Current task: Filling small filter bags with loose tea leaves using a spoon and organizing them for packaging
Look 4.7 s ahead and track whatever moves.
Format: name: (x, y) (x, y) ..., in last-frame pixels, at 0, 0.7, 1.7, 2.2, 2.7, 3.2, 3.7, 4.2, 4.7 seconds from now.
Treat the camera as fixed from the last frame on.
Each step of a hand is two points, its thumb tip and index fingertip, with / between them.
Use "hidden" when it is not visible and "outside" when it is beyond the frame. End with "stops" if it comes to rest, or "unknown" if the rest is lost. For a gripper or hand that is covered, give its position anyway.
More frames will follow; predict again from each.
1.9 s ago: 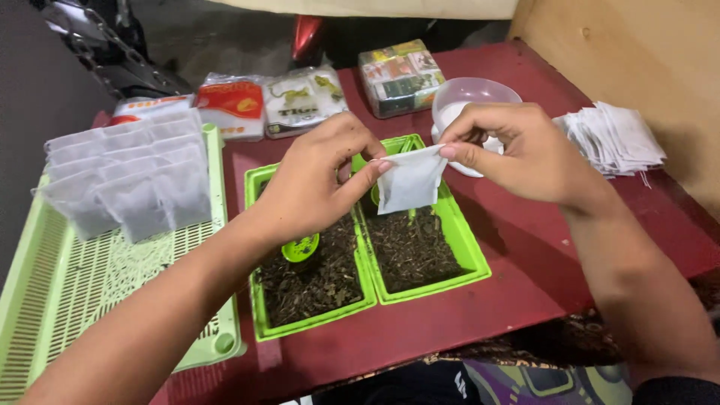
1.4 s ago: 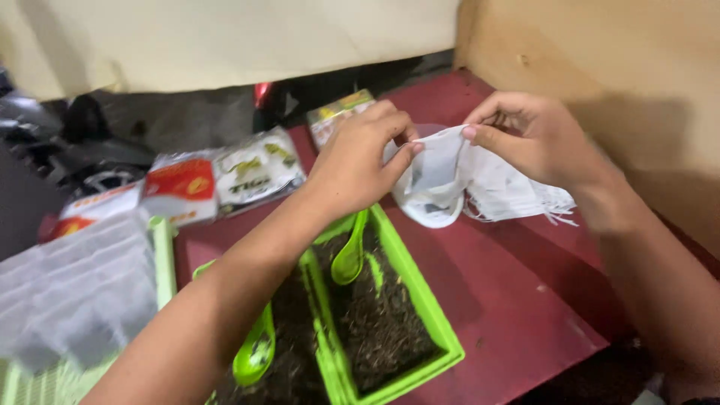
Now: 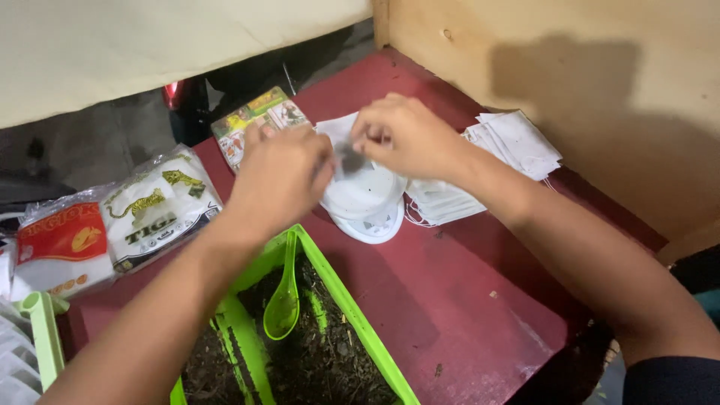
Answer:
left hand: (329, 165)/(325, 159) (348, 352)/(330, 358) (348, 358)/(335, 360) (348, 358)/(338, 356) (345, 354)/(331, 356) (327, 340)/(313, 354) (325, 196)/(312, 192) (322, 119)/(318, 113) (321, 131)/(320, 133)
right hand: (362, 150)/(360, 146) (344, 349)/(376, 349) (346, 355)/(371, 350) (349, 353)/(365, 350) (352, 339)/(356, 338) (370, 273)/(367, 269) (362, 171)/(360, 175) (360, 112)/(359, 110) (358, 123)/(360, 123)

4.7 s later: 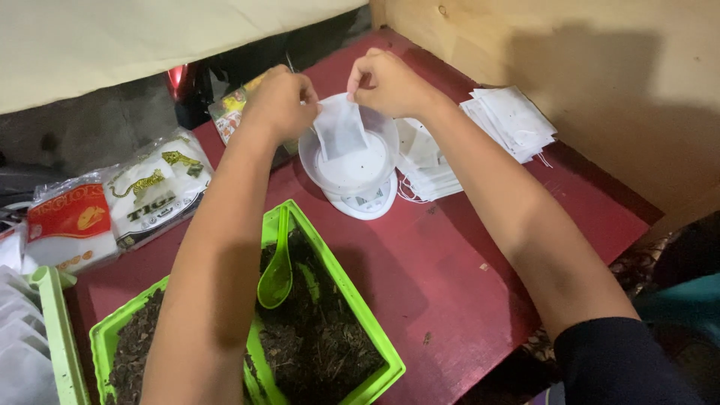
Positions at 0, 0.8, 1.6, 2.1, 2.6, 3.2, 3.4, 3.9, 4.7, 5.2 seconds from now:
white filter bag filled with tea: (340, 127) (244, 178) (130, 344) (134, 333) (135, 341) (122, 327) (125, 322) (131, 326) (140, 350) (148, 349)
left hand: (315, 107)/(314, 110) (199, 157)/(194, 153) (55, 352)/(59, 351) (128, 384)/(123, 351) outside/(156, 399) (141, 383)/(150, 384) (142, 378)/(142, 379) (138, 388)/outside (145, 404)/(140, 402) (147, 403)/(149, 388)
right hand: (351, 98)/(352, 97) (280, 141)/(282, 135) (153, 375)/(141, 330) (181, 354)/(168, 326) (183, 356)/(155, 338) (176, 349)/(163, 340) (183, 340)/(172, 347) (171, 351)/(167, 341) (170, 369)/(165, 374) (166, 371)/(158, 363)

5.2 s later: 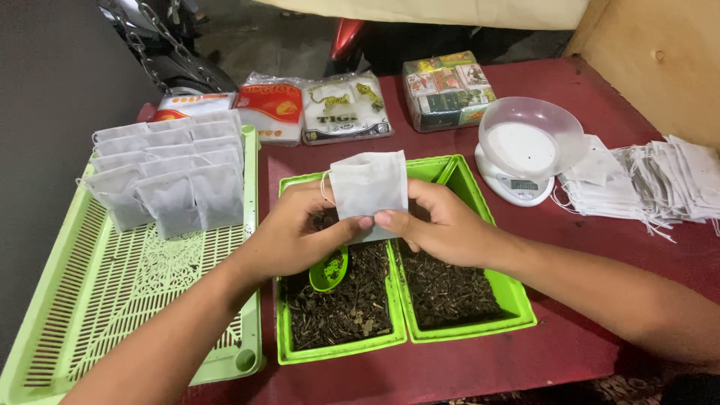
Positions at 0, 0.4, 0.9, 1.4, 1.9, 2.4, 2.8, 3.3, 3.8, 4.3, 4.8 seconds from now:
white filter bag filled with tea: (370, 195) (374, 199) (369, 200) (369, 180) (370, 174) (366, 176) (371, 179) (378, 180) (383, 178) (382, 186) (376, 194)
left hand: (370, 225)/(372, 217) (375, 223)/(374, 207) (368, 216)/(373, 205) (374, 224)/(368, 217) (376, 216)/(362, 219) (377, 222)/(377, 223) (377, 225)/(369, 230) (379, 225)/(370, 224) (365, 215)/(350, 211) (372, 214)/(361, 208) (372, 214)/(360, 215)
right hand: (382, 214)/(367, 210) (393, 214)/(371, 204) (378, 216)/(359, 203) (385, 217)/(370, 208) (392, 214)/(374, 209) (393, 210)/(374, 210) (386, 216)/(373, 217) (389, 214)/(374, 214) (395, 210)/(376, 210) (387, 196)/(374, 179) (387, 199)/(377, 184)

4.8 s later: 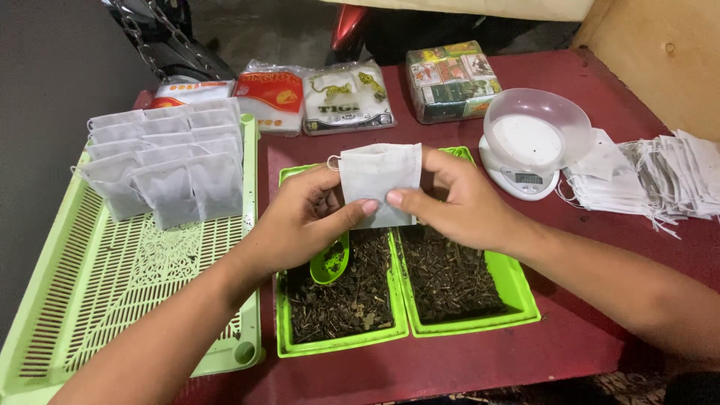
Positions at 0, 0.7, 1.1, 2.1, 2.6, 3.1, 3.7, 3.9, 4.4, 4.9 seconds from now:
white filter bag filled with tea: (380, 185) (394, 173) (387, 185) (377, 190) (387, 189) (277, 251) outside (7, 261) (51, 237) (74, 212)
left hand: (376, 205)/(364, 206) (335, 166)/(359, 156) (357, 190)/(358, 149) (347, 170)/(339, 167) (332, 168)/(328, 168) (239, 196)/(234, 203) (55, 217)/(51, 225) (45, 213)/(42, 218) (52, 202)/(55, 210) (66, 179)/(65, 187)
right hand: (392, 190)/(381, 174) (408, 168)/(417, 179) (404, 177)/(413, 189) (407, 164)/(406, 164) (407, 170)/(406, 168) (329, 200)/(338, 206) (156, 207)/(145, 216) (125, 200)/(121, 208) (128, 184)/(130, 192) (135, 160)/(142, 168)

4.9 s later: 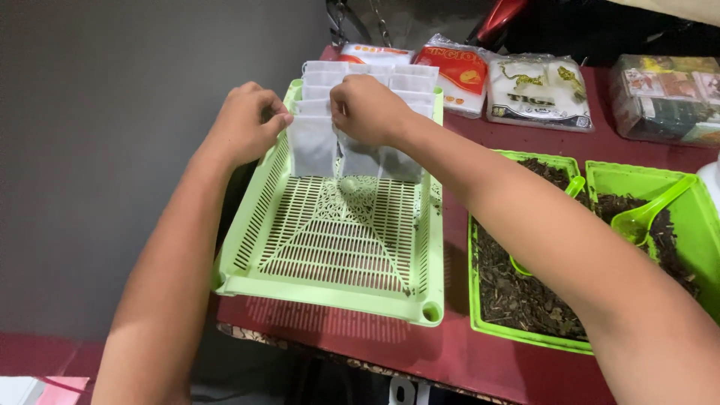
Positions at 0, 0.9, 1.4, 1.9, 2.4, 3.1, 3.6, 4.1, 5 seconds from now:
left hand: (289, 115)/(284, 121) (295, 109)/(292, 114) (300, 111)/(297, 105) (414, 129)/(416, 109) (646, 191)/(647, 172) outside outside outside outside
right hand: (341, 112)/(344, 121) (348, 109)/(347, 114) (345, 109)/(348, 109) (437, 117)/(436, 109) (698, 187)/(703, 179) outside outside outside outside

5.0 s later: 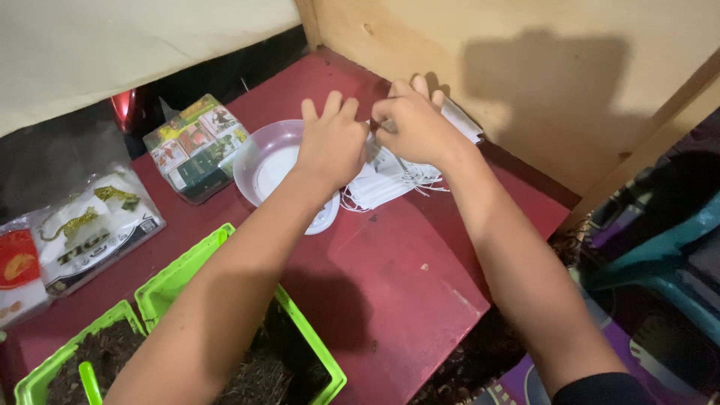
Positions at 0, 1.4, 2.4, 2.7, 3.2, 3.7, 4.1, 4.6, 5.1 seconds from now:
empty white drawstring filter bag: (371, 150) (345, 166) outside outside outside outside outside outside outside
left hand: (358, 146)/(358, 139) (327, 184)/(309, 169) outside/(100, 400) outside outside outside outside outside outside/(150, 392)
right hand: (379, 138)/(377, 132) (359, 135)/(348, 133) (132, 356)/outside (132, 394)/(100, 356) (145, 402)/outside outside outside outside outside

